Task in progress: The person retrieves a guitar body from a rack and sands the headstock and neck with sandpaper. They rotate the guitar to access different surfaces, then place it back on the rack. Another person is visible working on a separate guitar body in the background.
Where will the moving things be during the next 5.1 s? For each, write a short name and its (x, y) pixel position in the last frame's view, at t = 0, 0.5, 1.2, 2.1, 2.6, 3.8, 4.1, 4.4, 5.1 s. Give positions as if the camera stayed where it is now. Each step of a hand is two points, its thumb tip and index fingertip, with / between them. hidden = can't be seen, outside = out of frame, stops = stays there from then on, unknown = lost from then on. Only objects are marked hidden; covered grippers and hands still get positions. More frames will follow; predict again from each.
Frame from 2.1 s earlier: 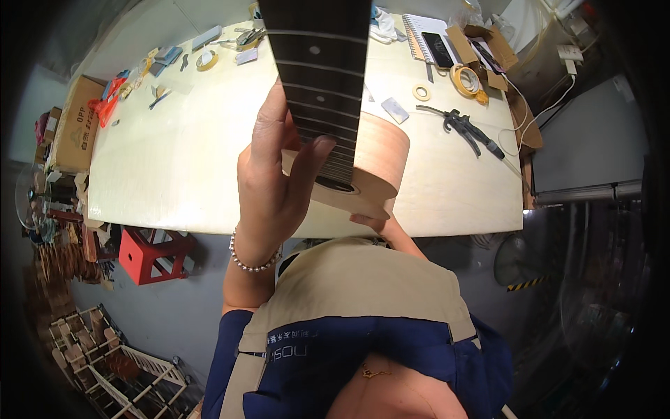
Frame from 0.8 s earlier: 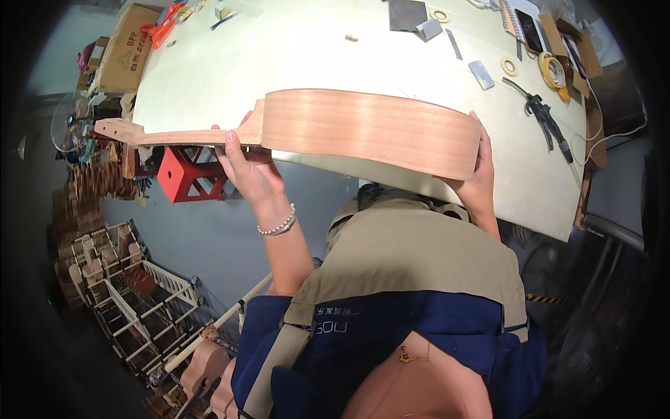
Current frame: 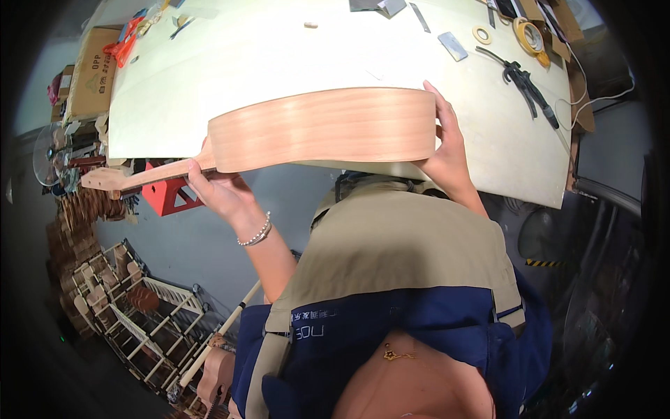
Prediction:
unfinished wooden ukulele: (304, 127) (293, 176) (290, 142) (342, 109) (354, 83) (348, 79) (353, 72) (346, 93) (343, 93)
left hand: (189, 166)/(194, 152) (231, 175)/(243, 168) (223, 179)/(230, 177) (274, 111)/(249, 64) (298, 46)/(275, 20) (322, 43)/(321, 29) (242, 73)/(260, 59) (241, 102)/(258, 86) (229, 100)/(250, 78)
right hand: (394, 148)/(425, 84) (350, 200)/(350, 99) (411, 145)/(393, 77) (402, 129)/(410, 71) (382, 137)/(412, 65) (444, 98)/(466, 78) (458, 98)/(442, 89) (472, 100)/(442, 88) (482, 107)/(447, 85)

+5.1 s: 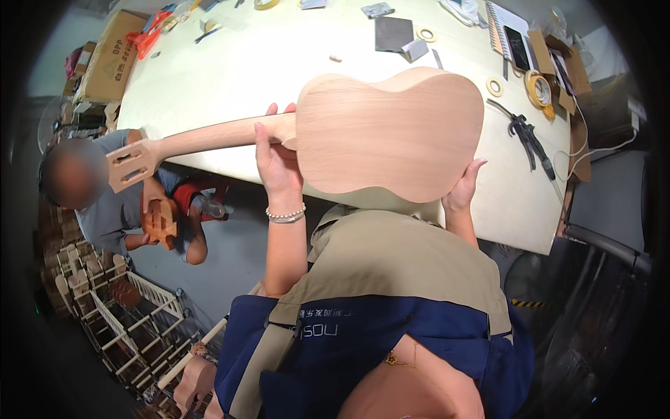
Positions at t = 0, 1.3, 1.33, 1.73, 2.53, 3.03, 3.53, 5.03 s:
unfinished wooden ukulele: (361, 136) (363, 122) (363, 123) (361, 117) (358, 121) (363, 118) (366, 124) (367, 152)
left hand: (253, 126)/(275, 106) (239, 126)/(256, 108) (239, 126)/(255, 107) (241, 126)/(259, 96) (238, 117)/(263, 100) (231, 116)/(259, 92) (227, 115)/(263, 96) (287, 112)/(287, 70)
right hand: (485, 161)/(455, 136) (515, 170)/(474, 110) (515, 170)/(474, 109) (525, 171)/(475, 102) (527, 155)/(486, 114) (517, 153)/(482, 120) (516, 158)/(490, 121) (471, 165)/(467, 145)

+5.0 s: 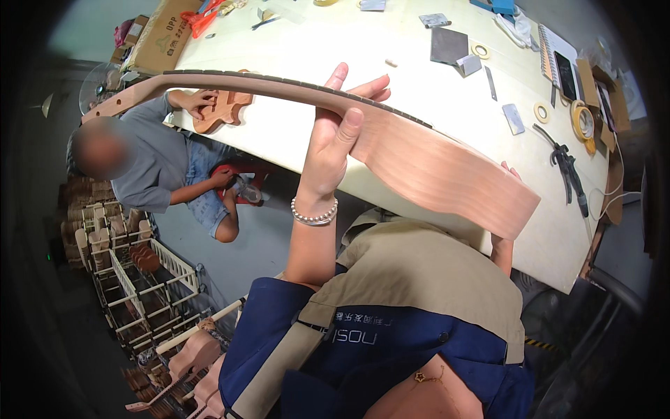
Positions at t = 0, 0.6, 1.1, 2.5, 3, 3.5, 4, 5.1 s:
unfinished wooden ukulele: (414, 157) (419, 163) (435, 170) (442, 150) (459, 137) (456, 140) (441, 164) (447, 135)
small worn folded sandpaper: (513, 118) (513, 118) (513, 118) (513, 118) (512, 118) (507, 110) (482, 141) (503, 95)
left hand: (343, 103)/(346, 64) (377, 109)/(342, 55) (420, 133)/(364, 52) (393, 120)/(354, 67) (405, 107)/(370, 59) (437, 110)/(450, 87) (424, 126)/(441, 98) (399, 114)/(337, 63)
right hand: (511, 188)/(509, 166) (510, 191)/(509, 171) (506, 192)/(506, 172) (498, 161)/(505, 152) (510, 133)/(525, 125) (494, 138)/(517, 107) (501, 154)/(507, 160) (504, 101)/(507, 100)

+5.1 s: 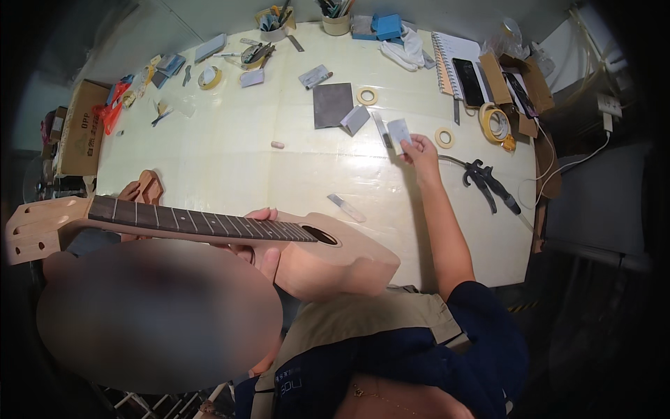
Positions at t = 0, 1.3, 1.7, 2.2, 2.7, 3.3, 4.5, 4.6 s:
unfinished wooden ukulele: (319, 257) (304, 223) (313, 224) stops
small worn folded sandpaper: (399, 135) (398, 104) stops
left hand: (274, 248)/(211, 211) (274, 198)/(266, 182) (247, 83)/(253, 84) (309, 29)/(300, 27) (296, 22)/(281, 15) (296, 15)/(292, 16) (291, 17)/(291, 20) (288, 17)/(288, 19)
right hand: (401, 141)/(405, 137) (327, 163)/(327, 145) (318, 170)/(315, 151) stops

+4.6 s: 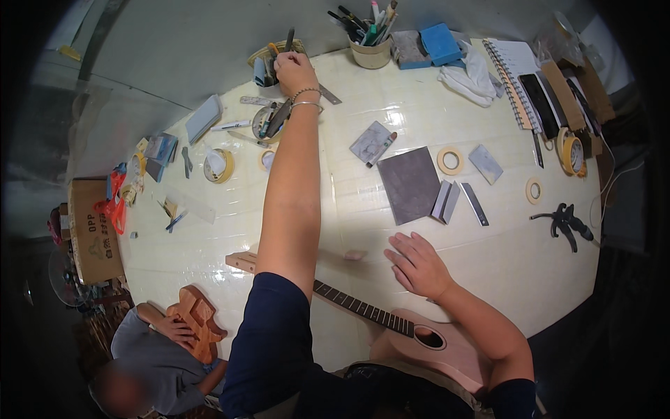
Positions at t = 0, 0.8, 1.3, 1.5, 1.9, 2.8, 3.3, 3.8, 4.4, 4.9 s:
320-grit sandpaper sheet with yellow back: hidden (355, 83) (316, 339) (353, 359) (316, 402) (320, 414) outside outside outside outside
left hand: (294, 54)/(295, 56) (330, 85)/(334, 76) (300, 365)/(293, 339) (284, 407)/(273, 364) (307, 407)/(300, 388) outside/(321, 407) outside/(323, 408) outside outside outside

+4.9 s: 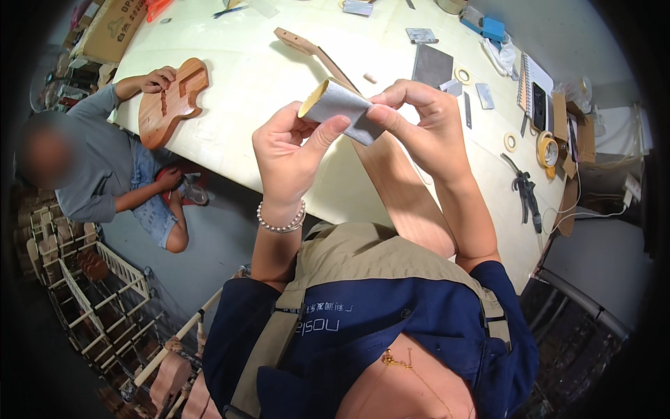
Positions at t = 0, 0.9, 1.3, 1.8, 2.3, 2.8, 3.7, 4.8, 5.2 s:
unfinished wooden ukulele: (396, 180) (396, 180) (396, 180) (385, 167) (419, 157) (436, 186) (433, 191) (436, 195) (450, 194)
320-grit sandpaper sheet with yellow back: (342, 112) (363, 132) (368, 98) (433, 55) (535, 161) (521, 180) (491, 165) (502, 155) (500, 148)
left hand: (345, 120)/(336, 104) (353, 127)/(346, 120) (366, 127)/(358, 122) (350, 89)/(352, 91) (452, 64)/(436, 42) (472, 152)/(461, 101) (463, 154)/(448, 106) (462, 175)/(460, 118) (454, 122)/(467, 111)
right hand: (369, 117)/(370, 107) (374, 118)/(376, 110) (382, 88)/(383, 86) (439, 59)/(436, 51) (546, 160)/(535, 140) (525, 176)/(526, 161) (494, 163)/(493, 146) (494, 160)/(501, 140) (484, 155)/(505, 128)

